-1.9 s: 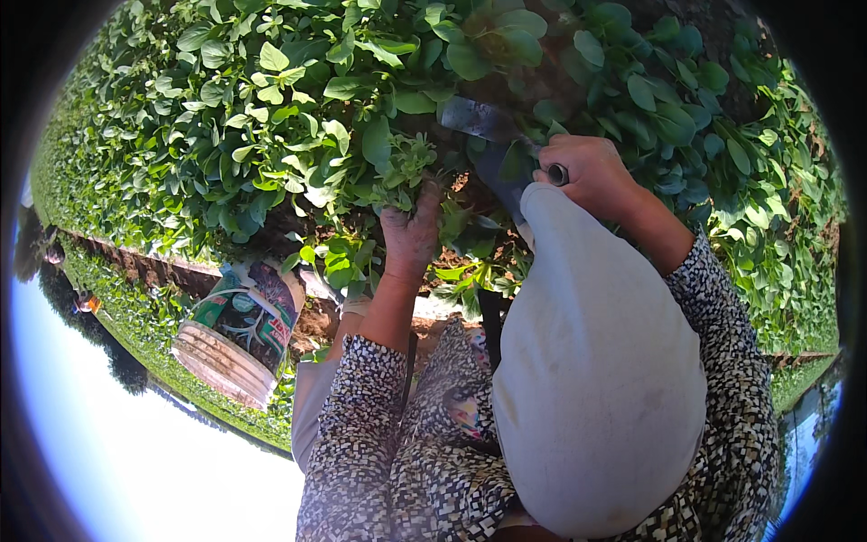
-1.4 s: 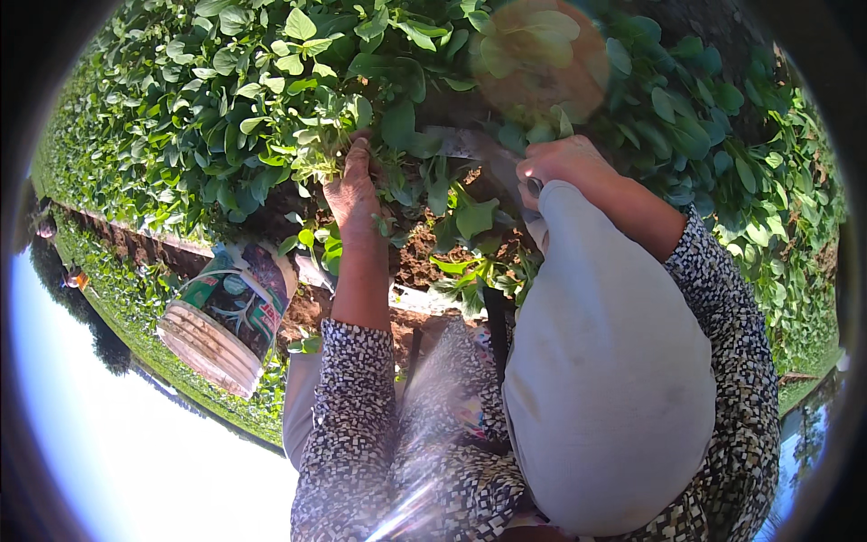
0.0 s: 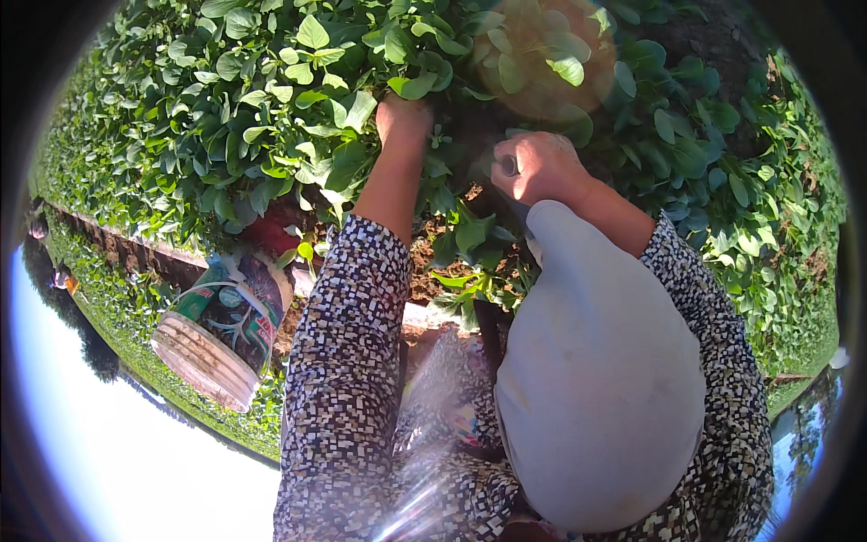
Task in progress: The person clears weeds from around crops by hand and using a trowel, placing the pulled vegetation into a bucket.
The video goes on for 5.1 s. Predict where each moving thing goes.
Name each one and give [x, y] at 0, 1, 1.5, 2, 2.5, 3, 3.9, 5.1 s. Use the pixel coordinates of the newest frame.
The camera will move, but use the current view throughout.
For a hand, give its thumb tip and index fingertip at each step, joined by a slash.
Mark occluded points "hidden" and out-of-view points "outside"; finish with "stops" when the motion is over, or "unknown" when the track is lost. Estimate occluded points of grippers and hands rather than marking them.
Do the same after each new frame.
metal hand trowel: [493, 157] [477, 127] [454, 149] [471, 143] [465, 137] [443, 129] [476, 104] [456, 98]
bunch of leafy weeds: [383, 92] [423, 171] [350, 136] [350, 132] [365, 120] [331, 103] [382, 121] [357, 66]
left hand: [424, 99]/[414, 100] [436, 188]/[433, 181] [394, 130]/[372, 132] [391, 133]/[382, 130] [394, 124]/[382, 121] [376, 132]/[360, 121] [397, 138]/[395, 115] [394, 98]/[389, 87]
right hand: [507, 174]/[519, 170] [496, 151]/[504, 148] [478, 158]/[481, 154] [487, 163]/[490, 160] [477, 155]/[482, 154] [455, 138]/[456, 136] [491, 131]/[506, 139] [473, 120]/[491, 124]

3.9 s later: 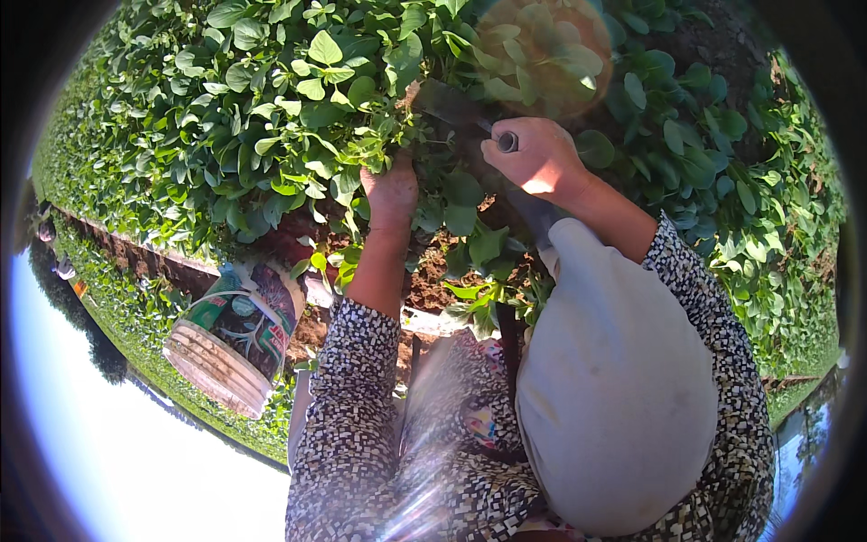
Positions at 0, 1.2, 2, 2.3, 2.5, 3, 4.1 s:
metal hand trowel: [474, 119] [453, 114] [441, 109] [428, 115] [399, 118] [391, 126] [391, 100]
bunch of leafy weeds: [381, 140] [351, 83] [296, 98] [315, 62] [312, 73] [301, 80] [285, 81]
left hand: [397, 156]/[393, 132] [392, 114]/[385, 102] [362, 105]/[343, 94] [364, 58]/[327, 57] [344, 49]/[323, 62] [344, 87]/[331, 87] [309, 72]/[318, 72]
right hand: [490, 147]/[507, 153] [472, 136]/[490, 138] [437, 130]/[453, 132] [415, 123]/[426, 127] [394, 123]/[403, 122] [401, 135]/[400, 127] [379, 112]/[394, 113]

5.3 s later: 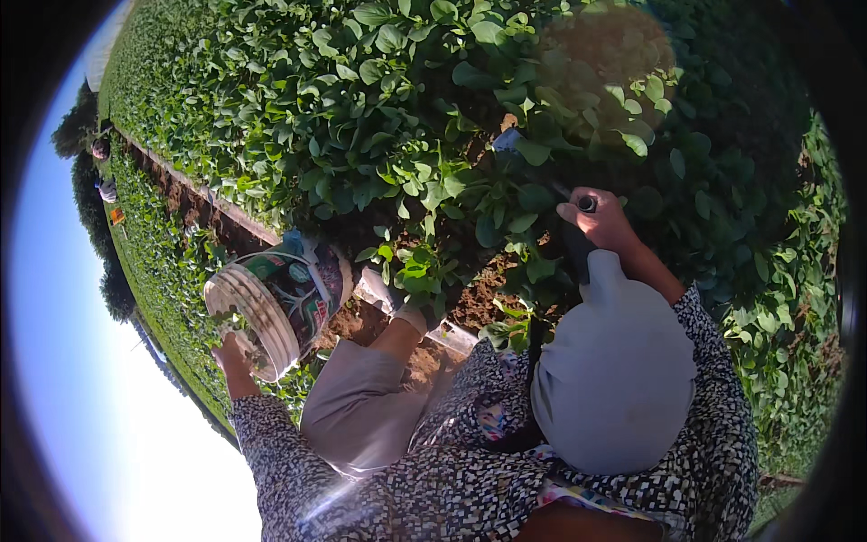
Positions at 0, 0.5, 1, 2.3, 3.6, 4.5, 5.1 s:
metal hand trowel: [545, 176] [635, 186] [631, 181] [618, 217] [645, 209] [602, 182] [602, 185]
bunch of small-leaved weeds: hidden hidden hidden hidden [555, 149] [504, 125] hidden
left hand: [236, 310]/[223, 321] [519, 128]/[517, 115] [540, 127]/[537, 113] [518, 125]/[517, 115] [548, 170]/[555, 162] [517, 146]/[526, 138] [556, 133]/[551, 118]
right hand: [572, 206]/[588, 214] [666, 227]/[672, 245] [666, 227]/[671, 245] [652, 266]/[665, 275] [661, 245]/[673, 261] [621, 203]/[634, 220] [607, 204]/[625, 219]

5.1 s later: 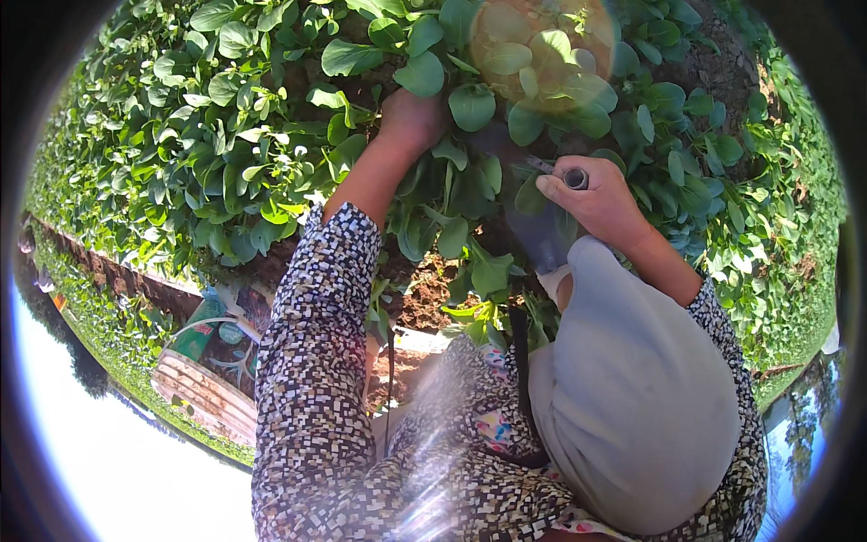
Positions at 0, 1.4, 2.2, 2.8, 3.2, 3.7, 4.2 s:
metal hand trowel: [528, 161] [554, 171] [571, 131] [566, 160] [564, 170] [553, 110] [533, 101]
bunch of small-leaved weeds: hidden [448, 62] [398, 81] [415, 53] [463, 63] [398, 77] [431, 26]
left hand: [451, 102]/[441, 84] [488, 104]/[452, 76] [413, 79]/[415, 75] [455, 68]/[457, 71] [487, 102]/[472, 84] [423, 85]/[407, 66] [470, 50]/[406, 38]
right hand: [541, 186]/[566, 196] [565, 202]/[588, 216] [577, 177]/[598, 189] [565, 189]/[581, 196] [553, 175]/[567, 180] [562, 140]/[578, 148] [526, 113]/[544, 121]

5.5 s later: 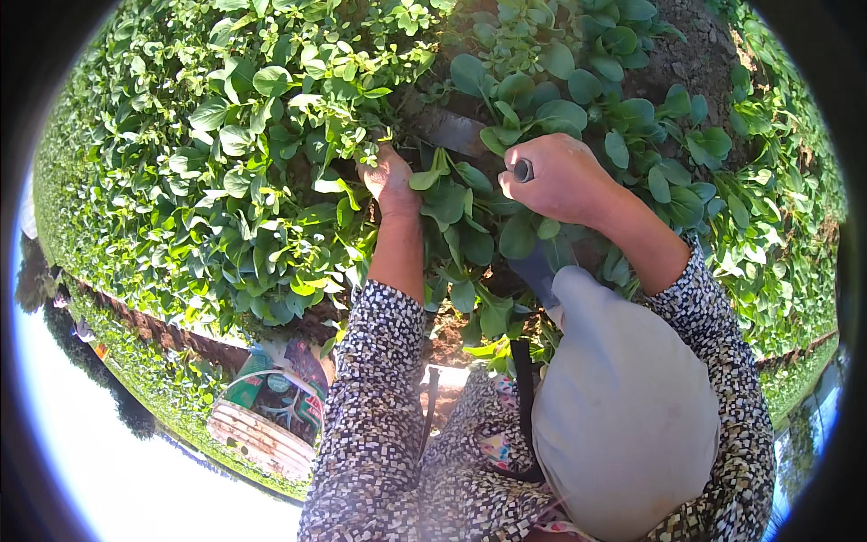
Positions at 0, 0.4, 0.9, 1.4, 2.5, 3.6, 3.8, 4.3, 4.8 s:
metal hand trowel: [482, 144] [476, 154] [506, 155] [506, 135] [459, 135] [472, 120] [467, 134] [513, 139] [604, 135]
bunch of small-leaved weeds: [355, 135] [355, 129] [365, 155] [433, 64] [388, 47] [355, 66] [343, 70] [377, 46] [446, 53]
left hand: [385, 146]/[372, 133] [368, 129]/[373, 126] [364, 152]/[377, 141] [454, 92]/[429, 75] [420, 54]/[365, 69] [354, 79]/[364, 68] [341, 91]/[351, 80] [322, 38]/[358, 32] [469, 83]/[455, 69]
right hand: [506, 179]/[527, 179] [492, 185]/[517, 193] [524, 190]/[542, 199] [512, 161]/[531, 166] [464, 147]/[470, 140] [470, 148]/[492, 149] [466, 160]/[484, 159] [529, 189]/[545, 194] [613, 185]/[631, 196]

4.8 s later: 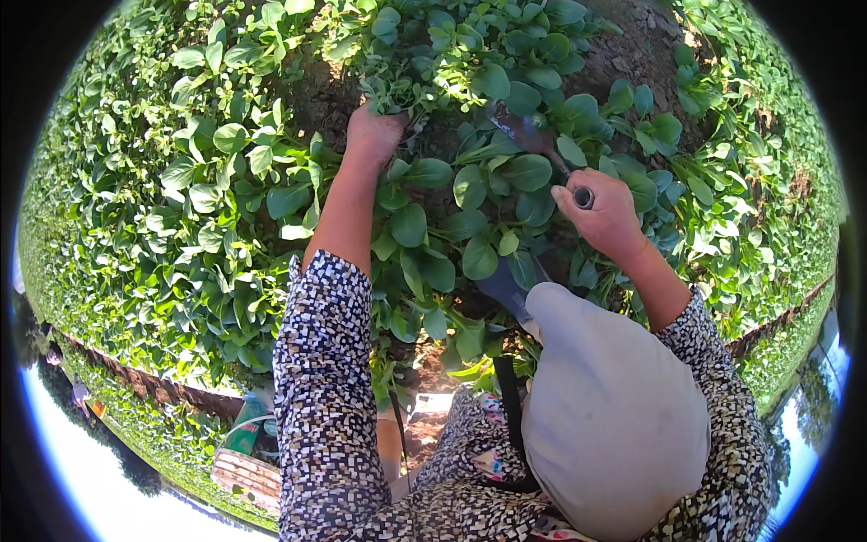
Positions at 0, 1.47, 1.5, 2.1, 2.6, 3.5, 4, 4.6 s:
metal hand trowel: [545, 146] [547, 154] [545, 152] [516, 146] [500, 151] [471, 122] [437, 117] [449, 118]
bunch of small-leaved weeds: [387, 92] [413, 103] [431, 101] [431, 59] [350, 130] [333, 116] [353, 41] [295, 103]
left hand: [412, 118]/[398, 106] [430, 111]/[428, 101] [452, 113]/[445, 101] [455, 76]/[438, 78] [315, 132]/[337, 113] [337, 107]/[349, 97] [370, 67]/[353, 69] [309, 98]/[318, 87]
right hand: [560, 194]/[581, 200] [568, 187]/[585, 200] [568, 188]/[584, 200] [519, 173]/[531, 181] [514, 192]/[532, 197] [482, 163]/[497, 167] [436, 143]/[456, 145] [476, 149]/[501, 152]

